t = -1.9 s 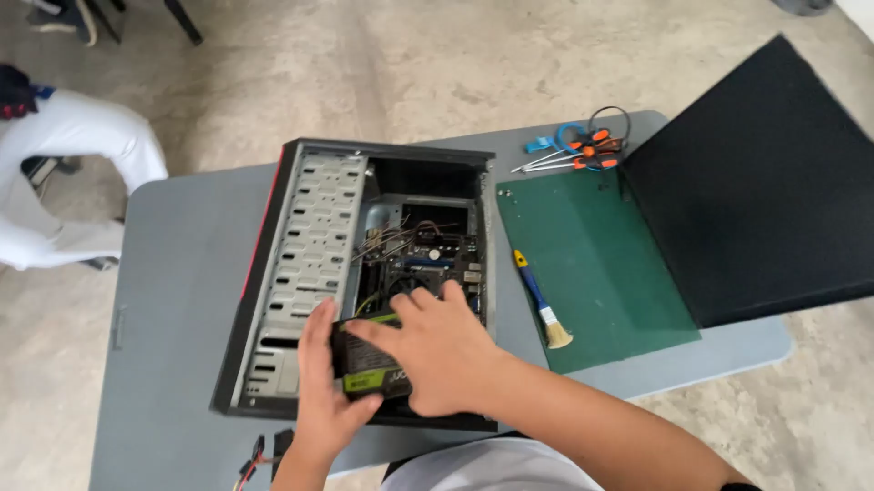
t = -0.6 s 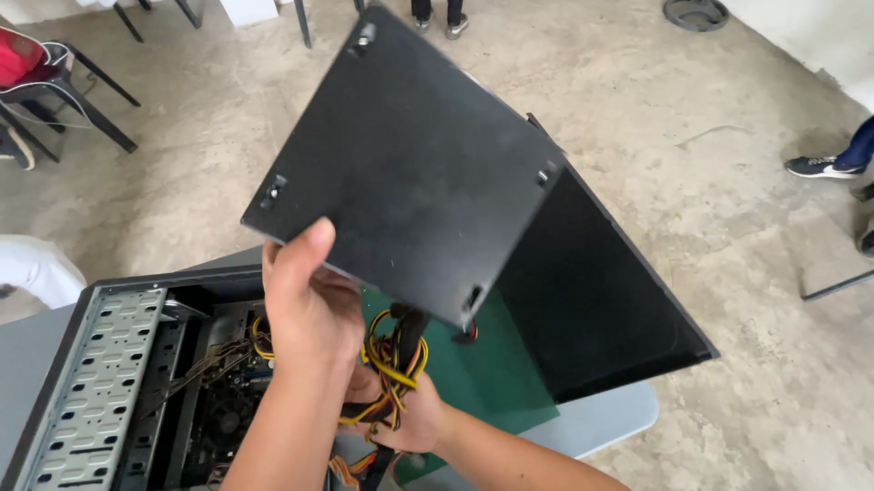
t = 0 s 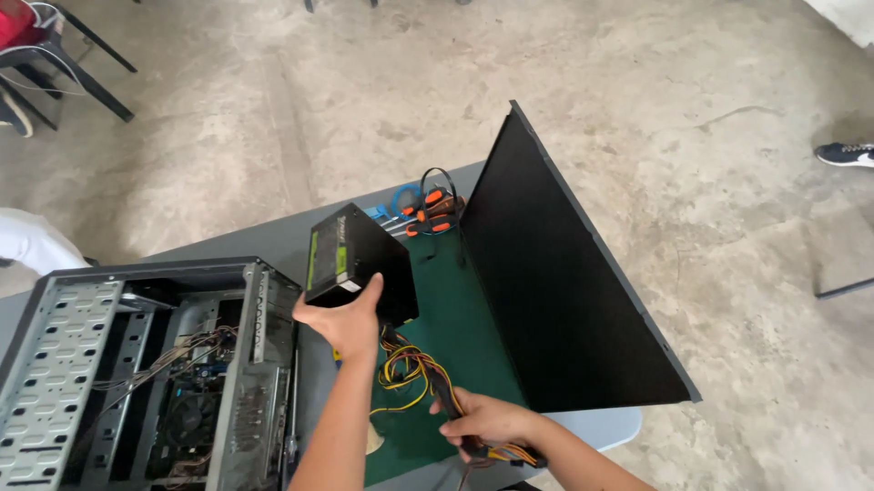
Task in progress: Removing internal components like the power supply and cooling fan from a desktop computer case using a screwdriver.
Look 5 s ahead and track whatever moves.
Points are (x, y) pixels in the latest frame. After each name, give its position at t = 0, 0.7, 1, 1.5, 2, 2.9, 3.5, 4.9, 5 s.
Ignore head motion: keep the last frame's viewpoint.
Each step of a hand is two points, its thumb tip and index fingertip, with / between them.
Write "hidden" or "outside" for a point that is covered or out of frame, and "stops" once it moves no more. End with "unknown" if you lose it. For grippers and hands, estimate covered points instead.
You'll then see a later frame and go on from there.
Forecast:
black power supply with green label and cables: (359, 266) (437, 261) (447, 257) (468, 259) (443, 259) (461, 257) stops
open desktop computer case: (148, 382) (148, 382) (148, 382) (148, 382) (148, 382) (148, 382) (148, 382) (113, 452) (114, 453)
long screwdriver with clear and black handle: hidden (300, 428) (300, 428) (300, 428) (300, 428) (300, 428) hidden (261, 432) (247, 459)
left hand: (375, 275)/(313, 296) (477, 287)/(420, 291) (488, 284)/(429, 289) (489, 309)/(455, 281) (460, 383)/(448, 350) (426, 452)/(426, 427) (325, 448)/(317, 413) outside outside
right hand: (443, 430)/(434, 413) (494, 413)/(490, 396) (500, 416)/(499, 394) (488, 412)/(481, 387) (436, 296)/(444, 240) (474, 422)/(467, 407) (429, 436)/(419, 397) (316, 422)/(346, 419) (310, 405)/(338, 391)

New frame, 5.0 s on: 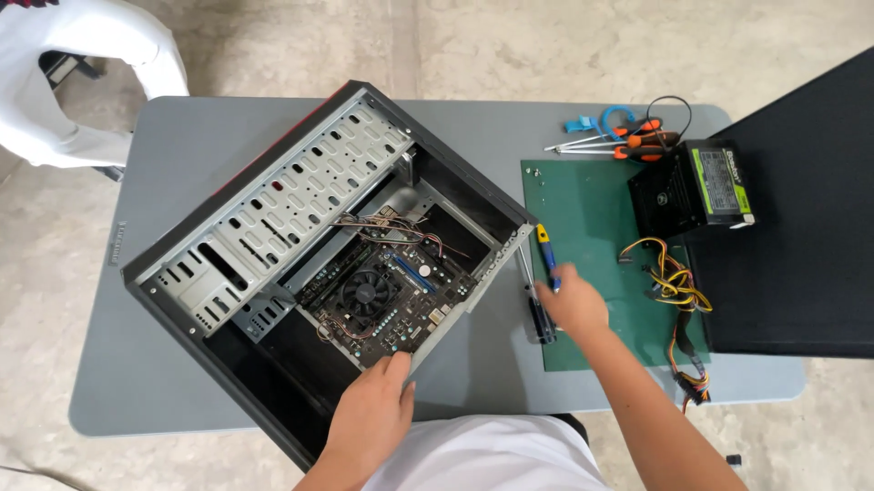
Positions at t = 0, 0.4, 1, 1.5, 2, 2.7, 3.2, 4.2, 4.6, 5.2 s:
open desktop computer case: (328, 276) (337, 268) (363, 277) (401, 304) (405, 306) (406, 300) stops
long screwdriver with clear and black handle: (535, 297) (535, 297) hidden hidden hidden hidden hidden hidden hidden (564, 283)
left hand: (408, 388)/(402, 384) (411, 383)/(406, 381) (363, 374)/(359, 356) (242, 323)/(224, 283) (259, 305)/(233, 266) (397, 270)/(404, 263) (459, 313)/(488, 284) (330, 351)/(354, 307) (324, 325)/(342, 290) (401, 333)/(409, 294)
right hand: (539, 283)/(556, 279) (521, 258)/(516, 219) (550, 325)/(549, 290) (590, 400)/(579, 381) (584, 415)/(584, 402) (536, 277)/(538, 227) (539, 276)/(541, 224) (570, 294)/(574, 278) (555, 319)/(561, 310) (574, 303)/(584, 295)

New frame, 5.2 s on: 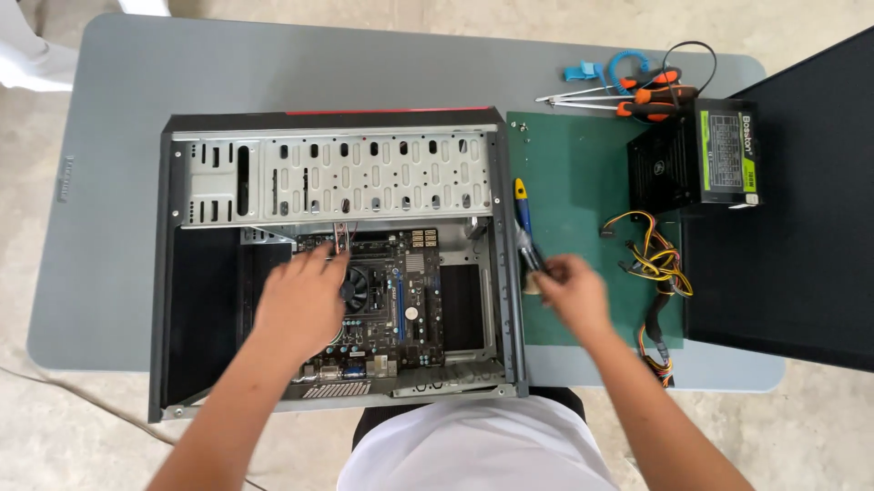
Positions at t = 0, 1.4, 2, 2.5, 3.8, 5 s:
long screwdriver with clear and black handle: (530, 254) (612, 171) (610, 173) (608, 174) (538, 152) (523, 122)
left hand: (331, 297)/(346, 256) (488, 215)/(472, 197) (489, 218)/(468, 206) (489, 218)/(468, 213) (492, 224)/(468, 238) (521, 155)/(500, 171)
right hand: (535, 276)/(550, 268) (676, 143)/(700, 138) (673, 153)/(700, 146) (672, 149)/(698, 147) (530, 144)/(561, 130) (551, 124)/(537, 107)

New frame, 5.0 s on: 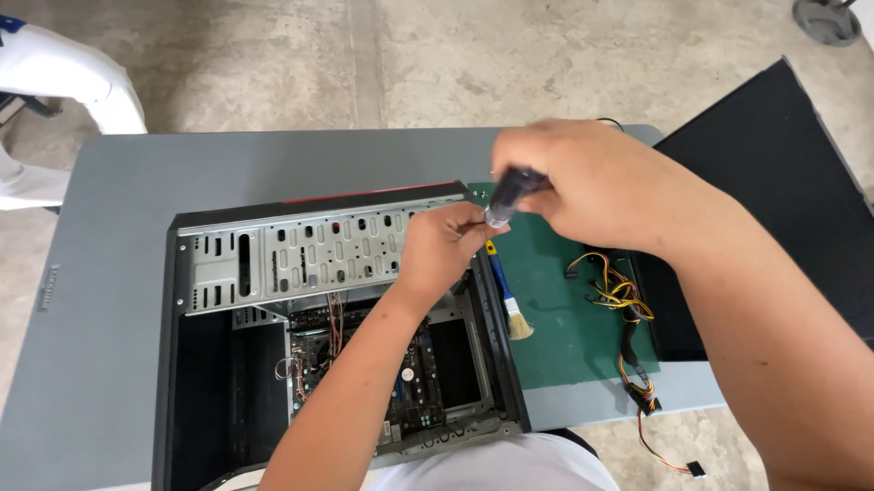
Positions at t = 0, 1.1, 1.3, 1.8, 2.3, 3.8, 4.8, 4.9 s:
long screwdriver with clear and black handle: (503, 202) (524, 210) (526, 209) (530, 198) (523, 197) (743, 214) (502, 307) (508, 294)
small metal screw: hidden hidden hidden hidden hidden (510, 256) (497, 327) (499, 329)
left hand: (502, 226)/(486, 241) (515, 237)/(483, 247) (499, 234)/(509, 236) (510, 241)/(502, 238) (507, 245)/(479, 237) (502, 271)/(511, 247) (494, 331)/(499, 329) (498, 330)/(501, 336)
right hand: (527, 203)/(514, 191) (515, 179)/(521, 140) (553, 212)/(506, 183) (512, 217)/(517, 153) (509, 203)/(523, 156) (731, 203)/(840, 138) (498, 355)/(492, 331) (504, 336)/(499, 321)

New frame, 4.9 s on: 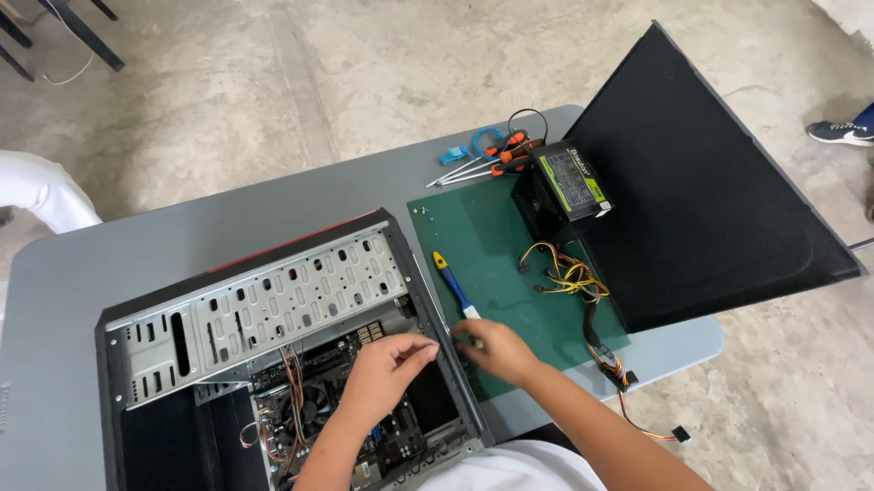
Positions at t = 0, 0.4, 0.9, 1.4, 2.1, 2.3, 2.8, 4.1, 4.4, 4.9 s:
silver hard drive: hidden hidden hidden hidden hidden hidden hidden (406, 334) (414, 362) (371, 398)
small metal screw: (437, 346) (445, 325) (437, 304) hidden hidden hidden hidden hidden hidden hidden
left hand: (434, 348)/(441, 353) (446, 328)/(449, 347) (434, 307)/(449, 304) (417, 319)/(430, 313) (422, 326)/(434, 321) (423, 326)/(435, 321) (413, 337)/(388, 318) (426, 349)/(420, 326) (435, 399)/(403, 362) (374, 451)/(389, 400)
right hand: (460, 347)/(453, 333) (452, 337)/(444, 321) (440, 308)/(445, 304) (508, 278)/(509, 273) (590, 255)/(595, 249) (590, 256)/(595, 249) (596, 257)/(600, 254) (625, 305)/(626, 304) (623, 301)/(625, 301) (658, 320)/(660, 322)

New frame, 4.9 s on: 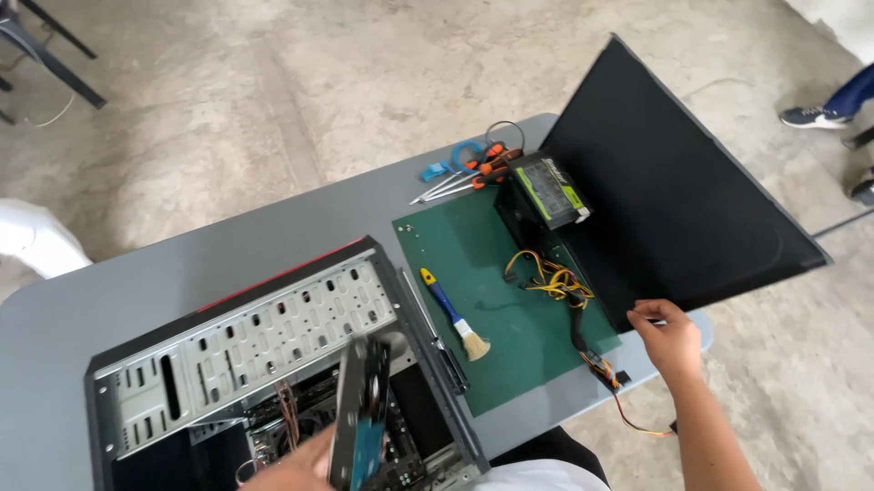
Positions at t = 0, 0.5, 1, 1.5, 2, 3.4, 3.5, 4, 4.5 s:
open desktop computer case: (273, 389) (273, 389) (273, 389) (273, 389) (273, 389) (282, 420) (284, 420) (297, 401) (297, 401)
silver hard drive: (359, 413) (451, 225) (451, 229) (467, 220) (461, 225) stops
left hand: (356, 466)/(372, 414) (509, 239)/(471, 249) (508, 239)/(443, 239) (518, 231)/(459, 204) (293, 369)/(235, 379) outside outside (223, 437)/(231, 431) (255, 423)/(260, 430)
right hand: (633, 314)/(635, 316) (620, 315)/(617, 314) (599, 324)/(591, 325) (560, 255)/(560, 253) (549, 249)/(550, 249) (403, 356)/(404, 292) (404, 353)/(402, 292) (337, 369)/(330, 360) (341, 374)/(354, 368)

